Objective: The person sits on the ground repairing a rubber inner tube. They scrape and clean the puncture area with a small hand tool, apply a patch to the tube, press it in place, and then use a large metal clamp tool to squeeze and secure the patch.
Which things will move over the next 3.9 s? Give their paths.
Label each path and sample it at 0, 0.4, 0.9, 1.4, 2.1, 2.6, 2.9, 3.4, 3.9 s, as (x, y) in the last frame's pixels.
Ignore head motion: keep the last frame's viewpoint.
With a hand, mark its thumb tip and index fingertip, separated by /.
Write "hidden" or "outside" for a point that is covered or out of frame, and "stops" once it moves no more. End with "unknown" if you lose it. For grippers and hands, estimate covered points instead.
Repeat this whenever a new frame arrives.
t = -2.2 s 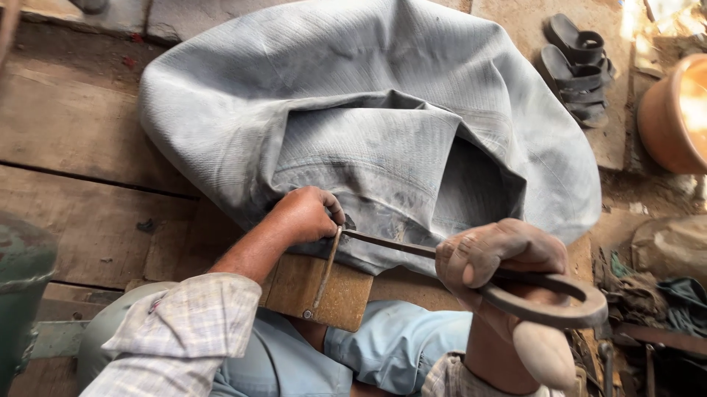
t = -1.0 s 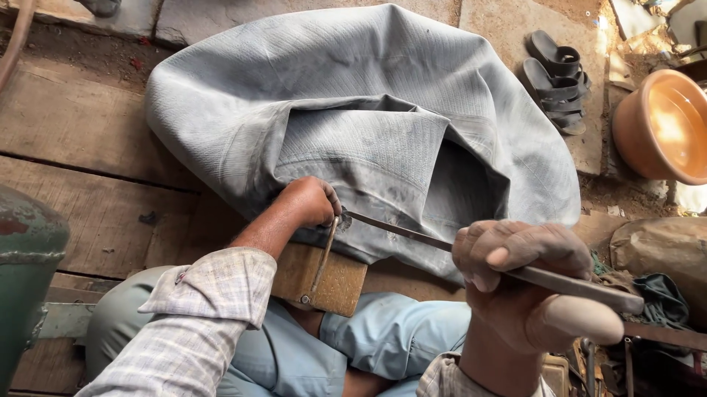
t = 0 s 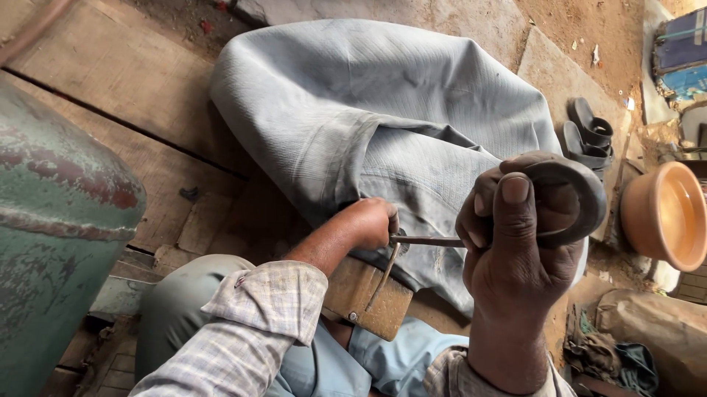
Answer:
long metal tool with loop handle: (508, 234) (492, 218) (492, 195) (500, 226) (510, 270) (554, 307) (576, 326) (583, 323) (590, 326)
left hand: (379, 240)/(390, 233) (377, 238)/(392, 231) (444, 239)/(440, 246) (379, 243)/(385, 235) (384, 241)/(398, 239) (387, 246)/(394, 237) (385, 248)/(392, 239) stops
right hand: (520, 185)/(509, 177) (493, 168)/(483, 165) (471, 149)/(455, 156) (488, 175)/(477, 173) (623, 271)/(580, 265) unknown

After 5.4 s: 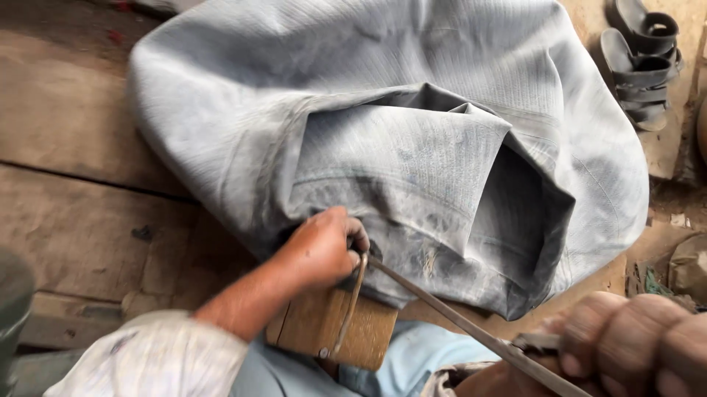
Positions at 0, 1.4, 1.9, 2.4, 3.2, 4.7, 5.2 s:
long metal tool with loop handle: (508, 353) (539, 374) (524, 343) (529, 342) (532, 354) outside (606, 360)
left hand: (356, 257)/(358, 251) (358, 251)/(362, 242) (372, 244)/(378, 239) (373, 240)/(366, 230) (370, 238)/(360, 232) (357, 261)/(358, 255) (355, 260)/(357, 254)
right hand: (671, 379)/(634, 371) outside outside/(642, 395) outside outside/(565, 357) outside outside

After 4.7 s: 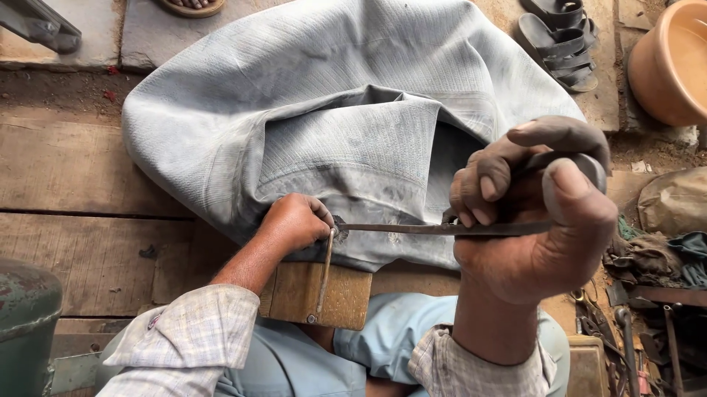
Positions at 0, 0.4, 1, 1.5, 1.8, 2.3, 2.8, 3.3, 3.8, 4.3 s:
long metal tool with loop handle: (475, 229) (454, 211) (418, 158) (398, 136) (433, 150) (419, 122) (371, 109) (353, 134) (345, 172) (340, 197)
left hand: (329, 234)/(330, 229) (327, 234)/(328, 229) (328, 234)/(330, 228) (328, 228)/(330, 226) (334, 228)/(322, 215) (336, 229)/(326, 219) (331, 227)/(326, 220) (325, 223)/(334, 212) (334, 223)/(338, 215) (332, 239)/(330, 233)
right hand: (577, 177)/(523, 149) (547, 144)/(494, 125) (479, 75)/(448, 89) (452, 66)/(417, 46) (524, 117)/(440, 107) (481, 80)/(418, 95) (402, 45)/(378, 102) (431, 55)/(354, 82) (384, 97)/(337, 127) (361, 131)/(326, 172)

